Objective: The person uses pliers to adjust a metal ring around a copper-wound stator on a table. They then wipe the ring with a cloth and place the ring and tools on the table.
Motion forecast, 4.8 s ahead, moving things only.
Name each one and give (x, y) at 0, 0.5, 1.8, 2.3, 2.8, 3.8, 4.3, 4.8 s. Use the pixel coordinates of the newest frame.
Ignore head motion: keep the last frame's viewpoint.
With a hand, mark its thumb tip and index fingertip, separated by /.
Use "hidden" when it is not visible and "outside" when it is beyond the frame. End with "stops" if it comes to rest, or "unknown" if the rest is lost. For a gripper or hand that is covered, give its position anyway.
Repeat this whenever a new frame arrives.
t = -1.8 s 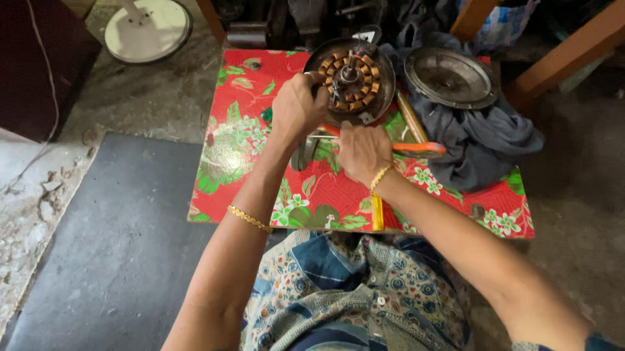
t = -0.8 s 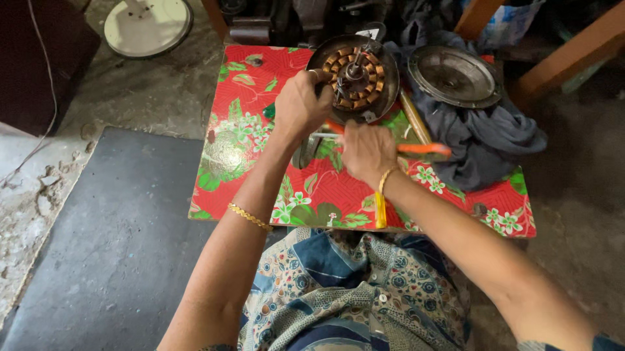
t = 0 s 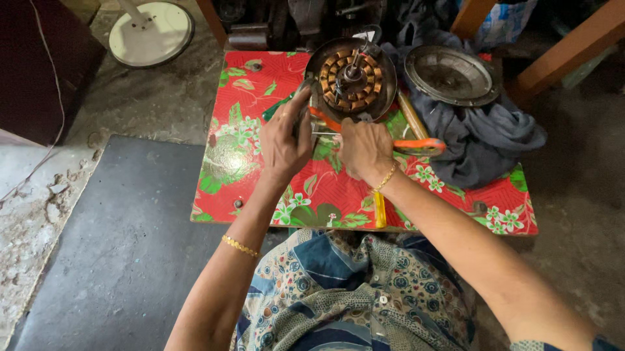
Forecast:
orange-handled scissors: (373, 139) (364, 148) (382, 157) (337, 185) stops
blue-grey cloth: (480, 137) (480, 137) (480, 137) (480, 137) (520, 121) (412, 149) (409, 153) (409, 153)
left hand: (305, 115)/(304, 89) (307, 73)/(280, 70) (324, 85)/(320, 77) (318, 87)/(315, 78) (317, 81)/(314, 77) (323, 85)/(320, 79) stops
right hand: (345, 142)/(350, 139) (335, 144)/(344, 137) (354, 181)/(370, 166) (458, 127)/(499, 113) (565, 73)/(578, 66) (306, 147)/(306, 126) (312, 168)/(311, 151) (316, 166)/(312, 154)

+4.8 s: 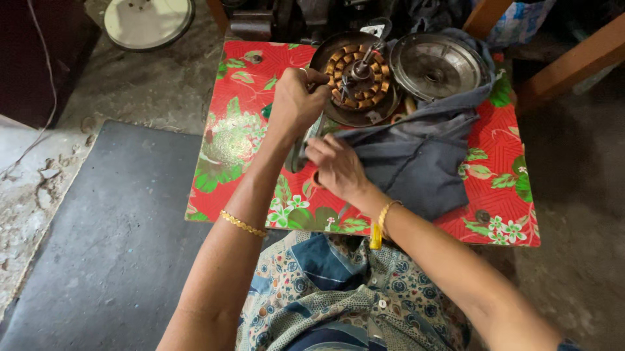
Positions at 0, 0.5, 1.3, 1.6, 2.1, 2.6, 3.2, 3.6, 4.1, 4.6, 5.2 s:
left hand: (326, 86)/(324, 77) (325, 99)/(305, 75) (322, 77)/(319, 77) (325, 79)/(322, 81) (323, 78)/(320, 80) (325, 74)/(318, 80) (303, 96)/(289, 81) (309, 88)/(300, 75) (319, 87)/(308, 71) (317, 86)/(307, 72) (326, 91)/(312, 74)
right hand: (317, 166)/(313, 154) (329, 157)/(324, 151) (322, 153)/(314, 145) (316, 159)/(307, 151) (318, 160)/(310, 151) (318, 162)/(314, 154) (319, 173)/(304, 161) (319, 164)/(308, 153) stops

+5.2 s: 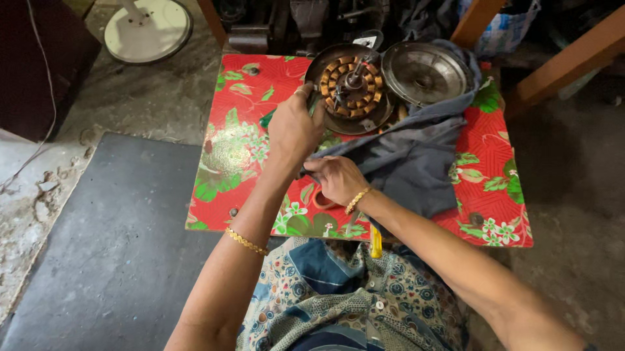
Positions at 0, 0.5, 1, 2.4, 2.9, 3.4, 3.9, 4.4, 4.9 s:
grey metal ring: (306, 135) (302, 141) (306, 134) (304, 147) (307, 140) (308, 137) (314, 135) (311, 141) (308, 129)
blue-grey cloth: (407, 159) (408, 163) (408, 161) (405, 164) (406, 166) (406, 160) (411, 156) (412, 163) (410, 146)
left hand: (322, 101)/(309, 85) (312, 139)/(289, 112) (314, 105)/(301, 90) (335, 110)/(312, 98) (309, 107)/(305, 97) (314, 101)/(312, 94) (325, 96)/(323, 90) (322, 94)/(319, 87) (318, 92)/(316, 85)
right hand: (316, 172)/(305, 166) (321, 187)/(313, 179) (316, 173)/(305, 166) (325, 188)/(310, 174) (315, 185)/(305, 176) (319, 179)/(308, 170) (321, 174)/(310, 164) (357, 160)/(343, 153) (356, 202)/(351, 173)

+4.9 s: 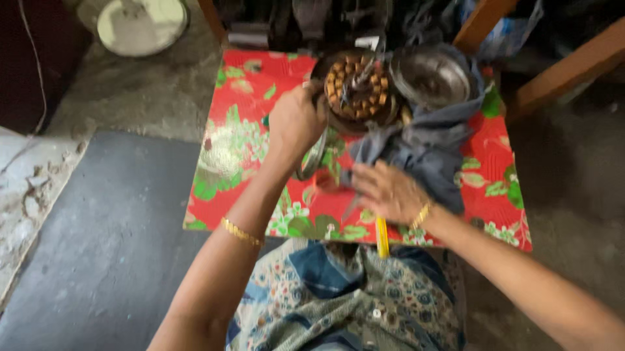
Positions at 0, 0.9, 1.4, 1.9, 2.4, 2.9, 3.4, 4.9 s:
blue-grey cloth: (415, 158) (415, 171) (416, 173) (415, 180) (417, 176) stops
left hand: (324, 102)/(322, 95) (337, 116)/(327, 107) (326, 106)/(317, 98) (323, 108)/(314, 100) (332, 106)/(322, 98) (337, 121)/(314, 96) (327, 110)/(317, 94) (329, 112)/(318, 93)
right hand: (359, 213)/(354, 184) (322, 179)/(315, 165) (323, 189)/(315, 178) (321, 194)/(313, 188) (323, 192)/(312, 183) (320, 185)/(319, 175) (328, 184)/(317, 168) (331, 174)/(329, 168)

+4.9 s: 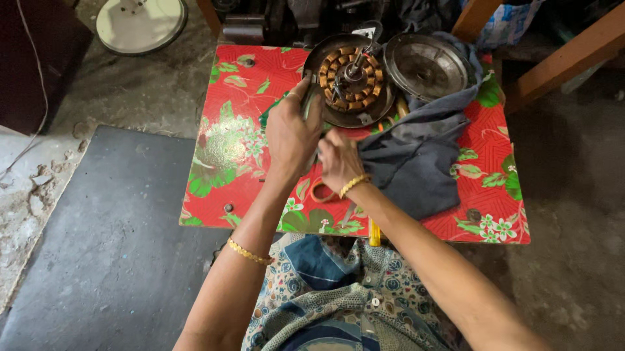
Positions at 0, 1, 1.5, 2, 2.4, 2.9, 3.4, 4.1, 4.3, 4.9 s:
grey metal ring: (311, 129) (308, 131) (294, 132) (294, 130) (287, 137) (290, 127) (291, 128) (299, 132) (299, 128) (295, 132)
left hand: (318, 96)/(306, 77) (316, 95)/(306, 85) (308, 86)/(290, 83) (306, 86)/(294, 89) (275, 114)/(266, 93) (294, 82)/(299, 76) (295, 81)/(299, 77) (309, 92)/(312, 83) (313, 88)/(299, 63) (296, 85)/(290, 74)
right hand: (324, 160)/(322, 154) (318, 171)/(319, 157) (316, 163)/(316, 151) (320, 160)/(318, 144) (320, 173)/(313, 153) (318, 151)/(314, 135) (316, 151)/(315, 138) (319, 175)/(315, 160) (318, 168)/(315, 156) (319, 163)/(318, 153)

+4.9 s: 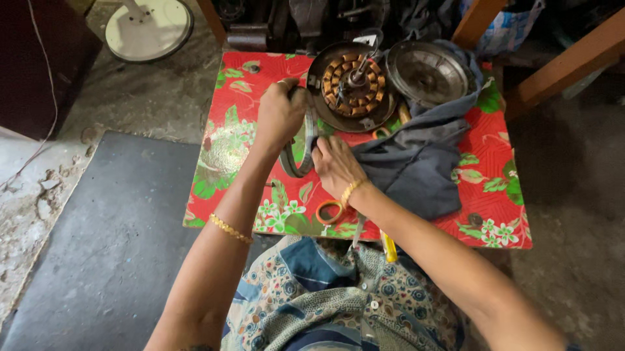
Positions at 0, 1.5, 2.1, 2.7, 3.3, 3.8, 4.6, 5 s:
grey metal ring: (298, 136) (303, 150) (296, 138) (312, 142) (306, 130) (303, 140) (300, 128) (301, 133)
left hand: (299, 89)/(294, 79) (307, 125)/(296, 103) (301, 92)/(299, 83) (273, 103)/(285, 100) (330, 76)/(307, 97) (312, 93)/(297, 114) (311, 76)/(297, 83) (302, 82)/(295, 88)
right hand: (321, 166)/(320, 156) (320, 200)/(314, 184) (328, 183)/(321, 169) (342, 153)/(339, 136) (362, 146)/(357, 134) (345, 144)/(344, 124) (317, 152)/(319, 148) (315, 166)/(320, 161)

